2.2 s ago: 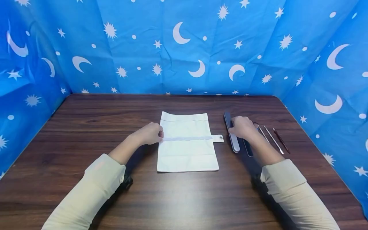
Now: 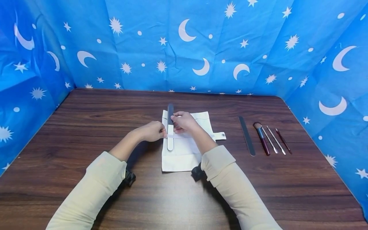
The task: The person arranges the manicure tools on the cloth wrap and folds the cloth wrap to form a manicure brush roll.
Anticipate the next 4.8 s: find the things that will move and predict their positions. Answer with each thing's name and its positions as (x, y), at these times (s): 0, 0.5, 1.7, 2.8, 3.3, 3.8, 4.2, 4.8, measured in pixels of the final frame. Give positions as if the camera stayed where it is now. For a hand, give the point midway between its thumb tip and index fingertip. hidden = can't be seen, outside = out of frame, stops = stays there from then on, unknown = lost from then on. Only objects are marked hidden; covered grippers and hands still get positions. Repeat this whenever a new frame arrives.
grey and white nail buffer: (170, 127) (170, 134) (176, 138) stops
black nail file: (247, 135) (247, 135) (247, 135) (244, 132) (219, 115) (196, 109) (189, 116) (187, 133)
left hand: (168, 136) (168, 136) (180, 138) (182, 137) stops
right hand: (174, 117) (174, 127) (237, 116) (246, 127) (222, 110) (199, 104) (192, 112) (191, 129)

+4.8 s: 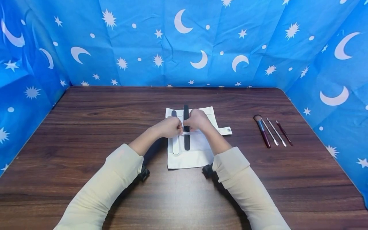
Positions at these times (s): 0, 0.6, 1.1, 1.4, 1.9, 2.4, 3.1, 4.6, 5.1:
red-handled brush: (262, 131) (262, 131) (262, 131) (262, 131) (262, 131) (263, 131) (257, 123) (198, 113) (197, 121)
left hand: (183, 133) (183, 133) (183, 133) (182, 132) (192, 133) stops
right hand: (190, 124) (188, 118) (192, 125) (203, 116) (253, 106) (265, 125) (258, 120) (202, 110) (200, 119)

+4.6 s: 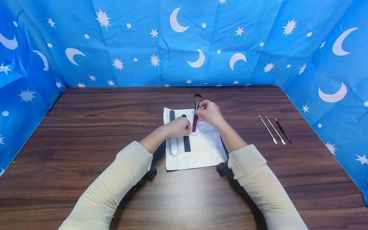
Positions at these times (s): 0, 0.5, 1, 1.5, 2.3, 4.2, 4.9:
red-handled brush: (196, 113) (195, 121) (194, 126) (195, 128) (195, 137) stops
silver cuticle pusher: (268, 129) (268, 129) (268, 129) (268, 129) (268, 129) (266, 128) (216, 111)
left hand: (191, 133) (190, 133) (190, 132) (190, 133) (191, 132) (202, 133) (201, 133)
right hand: (200, 110) (198, 119) (197, 119) (196, 119) (202, 121) (267, 125) (219, 108)

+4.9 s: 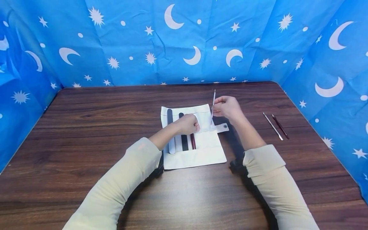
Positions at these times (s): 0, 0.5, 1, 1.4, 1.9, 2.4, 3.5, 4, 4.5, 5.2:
silver cuticle pusher: (213, 108) (201, 116) (200, 123) (200, 123) (201, 131) (202, 132) (200, 136) stops
silver cuticle pusher: (273, 126) (273, 126) (273, 126) (273, 126) (273, 126) (273, 126) (273, 126) (273, 126) (263, 121) (224, 110)
right hand: (216, 105) (204, 114) (203, 120) (201, 117) (204, 124) (206, 124) (272, 118) (272, 123) (262, 117) (226, 105)

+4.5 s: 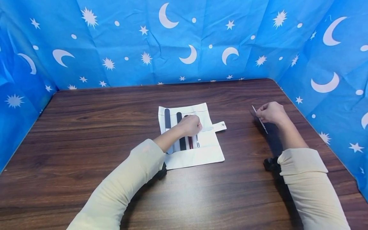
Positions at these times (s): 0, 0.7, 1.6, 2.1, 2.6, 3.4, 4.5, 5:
silver cuticle pusher: (260, 119) (220, 108) (205, 115) (203, 122) (203, 124) (204, 131) (204, 134) (204, 134)
right hand: (260, 115) (223, 103) (208, 110) (206, 117) (204, 116) (207, 122) (268, 103) (277, 117)

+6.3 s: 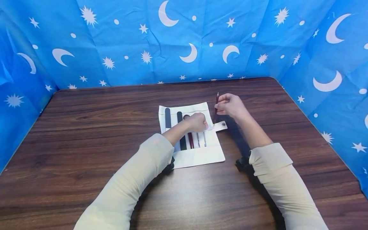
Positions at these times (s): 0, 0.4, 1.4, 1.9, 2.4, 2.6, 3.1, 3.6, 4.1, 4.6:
dark red cuticle trimmer: (216, 107) (209, 110) (210, 122) (210, 123) (211, 129) stops
left hand: (205, 126) (205, 126) (206, 126) (205, 126) (205, 125) (205, 125) (205, 126) (196, 108) (164, 107) (161, 136)
right hand: (219, 104) (212, 106) (211, 115) (210, 114) (212, 121) (212, 122) (215, 117) (224, 143) (225, 156) (230, 119)

